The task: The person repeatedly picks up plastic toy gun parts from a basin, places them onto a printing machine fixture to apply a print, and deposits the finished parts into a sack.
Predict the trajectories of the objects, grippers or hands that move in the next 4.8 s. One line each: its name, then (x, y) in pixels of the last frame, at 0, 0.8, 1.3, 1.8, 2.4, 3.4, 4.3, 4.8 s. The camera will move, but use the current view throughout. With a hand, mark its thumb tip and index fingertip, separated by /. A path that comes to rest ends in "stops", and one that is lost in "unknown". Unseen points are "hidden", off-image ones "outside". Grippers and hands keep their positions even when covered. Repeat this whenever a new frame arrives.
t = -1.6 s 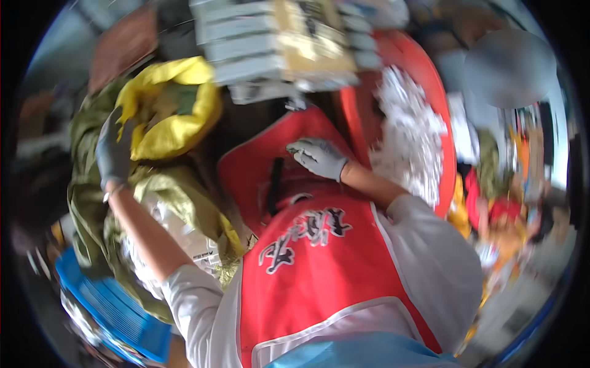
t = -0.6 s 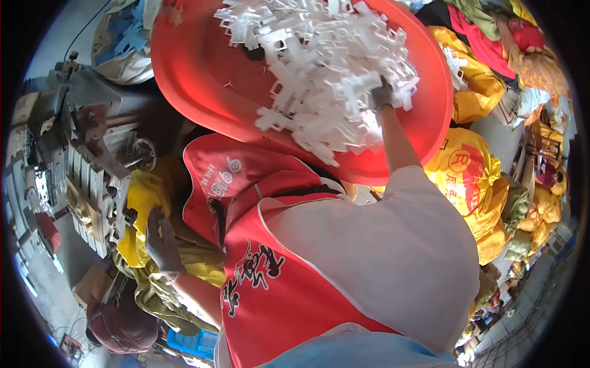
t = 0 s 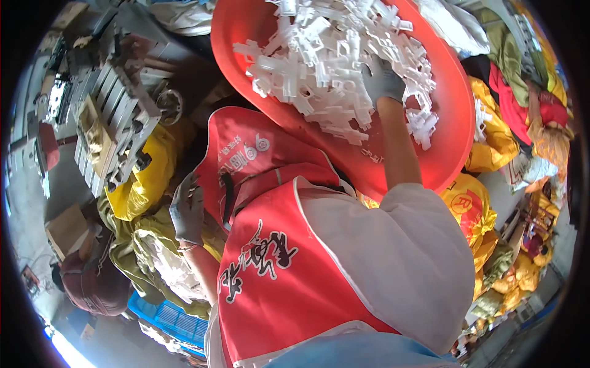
white plastic toy gun: hidden (322, 68) (95, 118) (96, 139) stops
white plastic toy gun: hidden hidden hidden hidden hidden (311, 55) (314, 37) (279, 37)
left hand: (199, 188)/(193, 174) (143, 202)/(134, 192) (139, 208)/(131, 199) (144, 217)/(137, 208) (151, 219)/(146, 211) (153, 199)/(147, 187) (99, 198)/(92, 191) (102, 194)/(95, 189)
right hand: (363, 66)/(373, 57) (321, 45)/(311, 37) (116, 76)/(117, 65) (108, 118)/(112, 101) (302, 29)/(298, 22) (327, 53)/(325, 53) (332, 57)/(332, 46) (301, 55)/(298, 43)

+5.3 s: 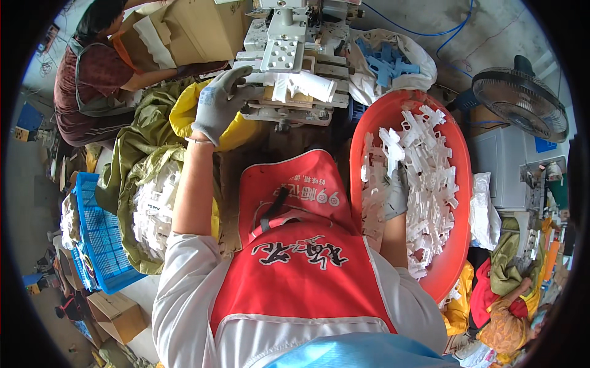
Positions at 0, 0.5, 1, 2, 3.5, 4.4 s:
white plastic toy gun: (298, 85) (299, 79) (192, 119) hidden hidden hidden
white plastic toy gun: (393, 149) (404, 130) (298, 74) (295, 78) (295, 78) (185, 116)
white plastic toy gun: hidden hidden hidden hidden (406, 184) (297, 69)
left hand: (251, 89)/(248, 68) (266, 83)/(267, 60) (178, 147)/(169, 132) (168, 162)/(164, 152) (241, 97)/(241, 79) (173, 144)/(165, 134)
right hand: (395, 169)/(394, 159) (407, 153)/(399, 141) (327, 95)/(317, 73) (374, 169)/(385, 159) (421, 189)/(420, 181) (324, 87)/(323, 70)

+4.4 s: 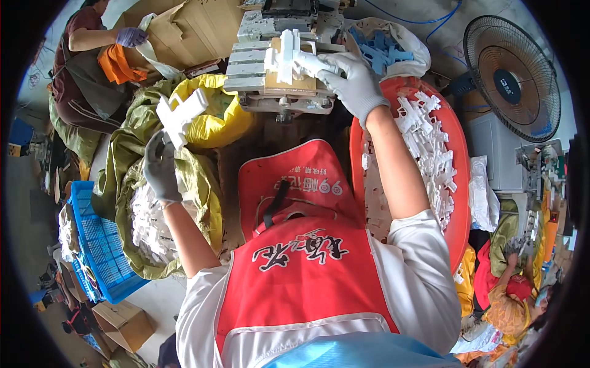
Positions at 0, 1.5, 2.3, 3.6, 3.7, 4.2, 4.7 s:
white plastic toy gun: (294, 59) (306, 62) (300, 70) hidden hidden hidden hidden
white plastic toy gun: hidden (403, 167) (408, 137) (292, 63) stops
left hand: (169, 142)/(160, 133) (200, 158)/(196, 146) (262, 73)/(265, 49) (126, 206)/(122, 202) (123, 206)/(120, 202) (161, 156)/(159, 148) (181, 150)/(180, 139)
right hand: (323, 75)/(322, 58) (404, 168)/(401, 163) (417, 156)/(412, 143) (404, 140)/(408, 137) (407, 165)/(411, 166) (390, 175)/(390, 165) (400, 178)/(404, 164)

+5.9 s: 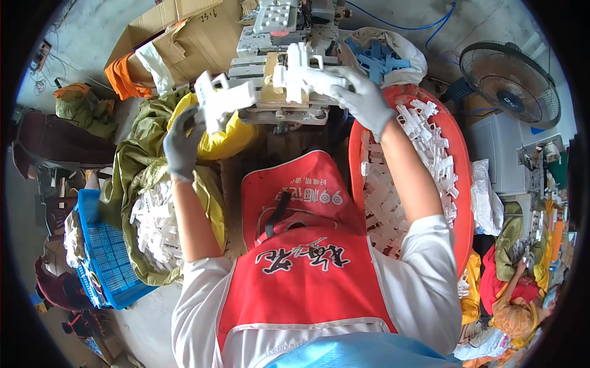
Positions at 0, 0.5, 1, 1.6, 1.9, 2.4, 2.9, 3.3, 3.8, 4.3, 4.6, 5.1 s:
white plastic toy gun: (221, 100) (168, 157) hidden hidden hidden hidden hidden hidden hidden hidden hidden hidden
white plastic toy gun: (304, 75) (292, 82) (292, 82) (292, 82) (292, 82) (292, 82) (290, 81) (216, 105) (168, 166) hidden hidden hidden
white plastic toy gun: hidden hidden hidden hidden hidden (396, 185) (403, 142) (338, 73) (286, 79) (293, 82) stops
left hand: (200, 124)/(192, 109) (160, 183)/(153, 176) (141, 187)/(136, 180) (182, 160)/(182, 151) (184, 160)/(184, 151) (219, 118)/(218, 105) (261, 85)/(263, 65) (201, 130)/(194, 117) (165, 192)/(157, 184) (129, 233)/(123, 231) (148, 187)/(144, 179) (183, 176)/(181, 167)
right hand: (334, 89)/(329, 74) (342, 94)/(342, 74) (414, 197)/(423, 196) (389, 197)/(398, 183) (388, 190)/(395, 177) (401, 198)/(405, 185) (410, 167)/(409, 156) (370, 101)/(368, 81) (328, 94)/(320, 74) (425, 154)/(426, 150) (403, 179)/(410, 172) (405, 184)/(408, 176)

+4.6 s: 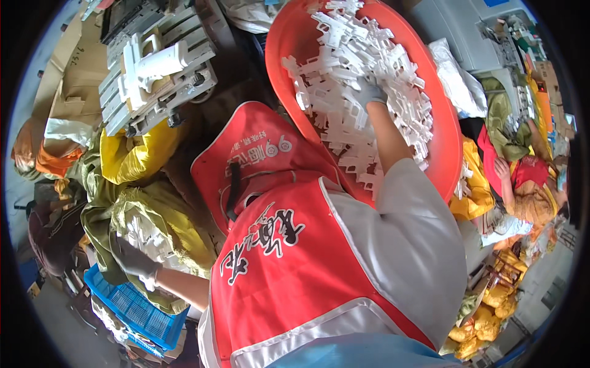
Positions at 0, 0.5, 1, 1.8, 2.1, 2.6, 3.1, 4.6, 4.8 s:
white plastic toy gun: (149, 67) (149, 67) (149, 67) (146, 67) (98, 121) (106, 201) hidden hidden hidden
white plastic toy gun: hidden hidden hidden (345, 51) (188, 31) (156, 60) stops
white plastic toy gun: hidden hidden hidden hidden hidden hidden hidden (350, 73) (336, 47)
left hand: (116, 239)/(110, 235) (132, 213)/(126, 205) (129, 196)/(125, 188) (134, 91)/(124, 73) (108, 150)/(95, 143) (118, 226)/(111, 222) (119, 258)/(112, 256) (129, 95)/(120, 76) (134, 92)/(126, 73)
right hand: (358, 89)/(363, 78) (362, 94)/(362, 84) (362, 106)/(367, 92) (356, 72)/(354, 60) (231, 42)/(214, 20) (187, 54)/(170, 37) (338, 101)/(339, 94) (371, 90)/(368, 78) (360, 67)/(353, 52)

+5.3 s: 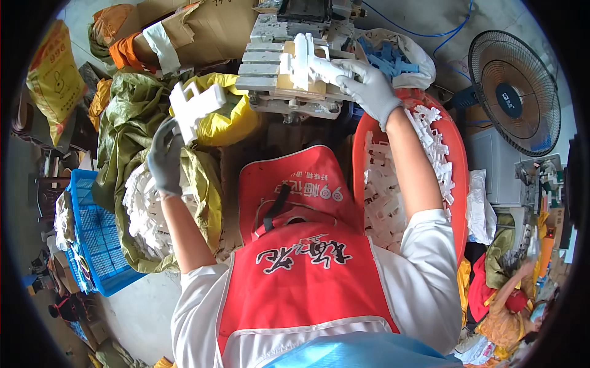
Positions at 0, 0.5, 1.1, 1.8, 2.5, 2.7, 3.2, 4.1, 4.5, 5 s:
white plastic toy gun: (194, 108) (163, 153) hidden hidden hidden hidden hidden hidden hidden hidden
white plastic toy gun: (309, 64) (307, 71) (307, 71) (307, 71) (307, 71) (307, 71) (307, 71) (187, 124) (138, 173) hidden
white plastic toy gun: hidden hidden hidden hidden hidden hidden (403, 165) (302, 69) stops
left hand: (177, 137)/(171, 123) (157, 184)/(148, 174) (145, 180)/(143, 173) (178, 167)/(177, 158) (212, 155)/(211, 146) (220, 141)/(221, 129) (261, 80)/(267, 59) (175, 150)/(172, 138) (125, 202)/(121, 190) (172, 151)/(168, 139)
right hand: (338, 79)/(333, 65) (379, 106)/(379, 90) (420, 193)/(421, 196) (361, 177)/(364, 161) (381, 195)/(387, 185) (380, 196)/(388, 182) (405, 183)/(408, 175) (331, 88)/(317, 69) (407, 152)/(411, 142) (386, 186)/(385, 173)

